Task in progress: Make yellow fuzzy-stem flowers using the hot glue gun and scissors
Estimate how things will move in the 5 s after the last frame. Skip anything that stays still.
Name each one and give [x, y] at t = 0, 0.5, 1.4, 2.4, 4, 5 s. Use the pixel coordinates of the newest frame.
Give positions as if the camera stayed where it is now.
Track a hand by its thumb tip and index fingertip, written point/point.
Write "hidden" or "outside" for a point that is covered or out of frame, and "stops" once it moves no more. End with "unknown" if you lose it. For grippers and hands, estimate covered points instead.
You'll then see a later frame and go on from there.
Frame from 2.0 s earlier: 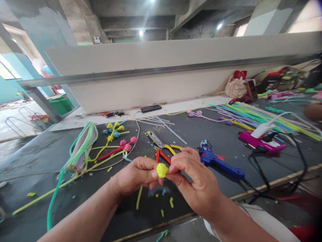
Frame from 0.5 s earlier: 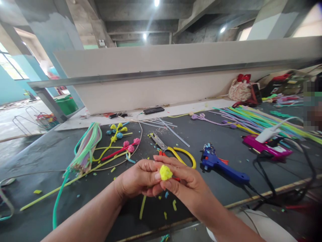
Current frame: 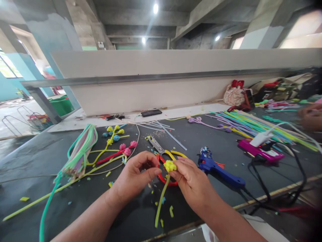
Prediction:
yellow fuzzy-stem flower with green stem: [170, 167] [159, 171] [168, 170] [147, 209] [139, 203] [141, 205]
left hand: [164, 172]/[159, 167] [164, 175]/[163, 169] [159, 168]/[157, 160] [146, 215]/[141, 216] [129, 213]/[137, 219] [127, 218]/[135, 216]
right hand: [170, 170]/[167, 175] [164, 176]/[159, 178] [170, 171]/[171, 168] [151, 207]/[155, 201] [144, 207]/[145, 199] unknown

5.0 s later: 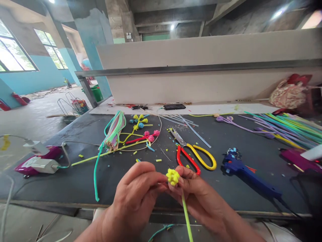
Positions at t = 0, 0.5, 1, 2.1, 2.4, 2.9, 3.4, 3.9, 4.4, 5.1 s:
yellow fuzzy-stem flower with green stem: [173, 177] [171, 182] [170, 183] [169, 186] [176, 181] [173, 189] [175, 206] [174, 213] [178, 232] [174, 231]
left hand: [161, 184]/[168, 183] [158, 185]/[167, 189] [160, 191]/[169, 195] [159, 190]/[166, 196] [160, 186]/[164, 187] [157, 190]/[167, 192] [161, 202]/[166, 203] [160, 208]/[169, 214] [167, 216]/[175, 227] [156, 217]/[162, 237]

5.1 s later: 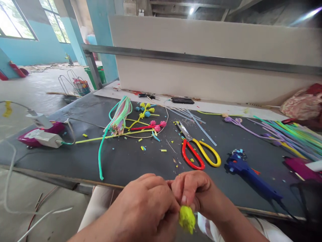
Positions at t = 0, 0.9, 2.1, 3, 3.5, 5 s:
yellow fuzzy-stem flower with green stem: [187, 219] [187, 220] [176, 214] [175, 225] [173, 215] [173, 215]
left hand: [167, 204]/[174, 223] [172, 201]/[183, 213] [165, 204]/[161, 222] [167, 216]/[158, 228] [161, 211]/[162, 222] [170, 212]/[170, 226]
right hand: [189, 212]/[189, 205] [188, 212]/[189, 203] [180, 211]/[178, 202] [178, 218]/[174, 205] [176, 208]/[173, 200] [173, 207]/[172, 200]

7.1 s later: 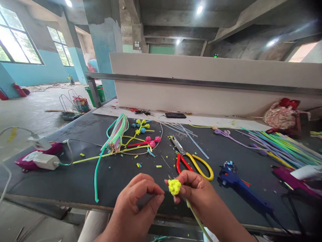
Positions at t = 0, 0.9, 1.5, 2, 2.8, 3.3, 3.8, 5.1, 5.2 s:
yellow fuzzy-stem flower with green stem: [174, 188] [166, 185] [167, 187] [171, 208] [165, 224] [173, 200] [166, 202] [180, 168] [180, 172]
left hand: [158, 193]/[161, 198] [161, 191]/[160, 195] [161, 194]/[161, 198] [166, 195]/[172, 202] [160, 212]/[159, 232] [172, 209]/[178, 186] [174, 217]/[180, 205] [177, 169]/[174, 179] [177, 170]/[178, 180]
right hand: [177, 188]/[179, 189] [168, 188]/[171, 192] [168, 191]/[172, 194] [179, 208]/[179, 203] [170, 218]/[172, 212] [172, 205]/[165, 197] [162, 210]/[157, 200] [198, 173]/[197, 172] [196, 174]/[196, 174]

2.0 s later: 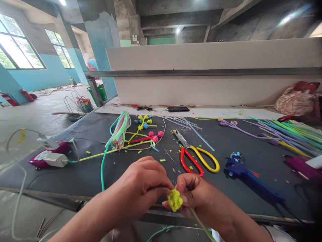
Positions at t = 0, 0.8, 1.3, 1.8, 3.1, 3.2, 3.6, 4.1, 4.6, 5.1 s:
yellow fuzzy-stem flower with green stem: [175, 200] [168, 216] [177, 193] [169, 195] [183, 162] [184, 165] [189, 171] [189, 173] [190, 174] [191, 177]
left hand: [169, 188]/[175, 194] [163, 205]/[163, 224] [176, 202]/[181, 179] [177, 209]/[183, 197] [180, 162]/[177, 172] [180, 163]/[181, 174] [181, 168]/[190, 178] [185, 170]/[189, 181] [185, 169]/[191, 181] [185, 174]/[192, 184]
right hand: [182, 200]/[183, 196] [173, 210]/[176, 204] [175, 197]/[168, 190] [165, 202]/[160, 193] [202, 166]/[201, 165] [200, 167]/[200, 167] [198, 169]/[194, 169] [198, 169]/[195, 172] [200, 172]/[197, 173] [205, 174]/[199, 175]

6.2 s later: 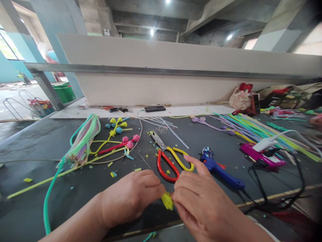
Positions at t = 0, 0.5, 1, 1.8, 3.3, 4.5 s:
yellow fuzzy-stem flower with green stem: [168, 201] [165, 198] [153, 174] [156, 178] [161, 185] [164, 188]
left hand: [154, 194]/[162, 200] [149, 193]/[161, 200] [155, 176]/[153, 189] [155, 184]/[156, 201] [159, 189]/[159, 204] [162, 188]/[163, 201]
right hand: [181, 198]/[180, 212] [178, 191]/[176, 205] [182, 181]/[181, 186] [175, 192]/[161, 187] [176, 190]/[170, 198] [174, 187]/[176, 202]

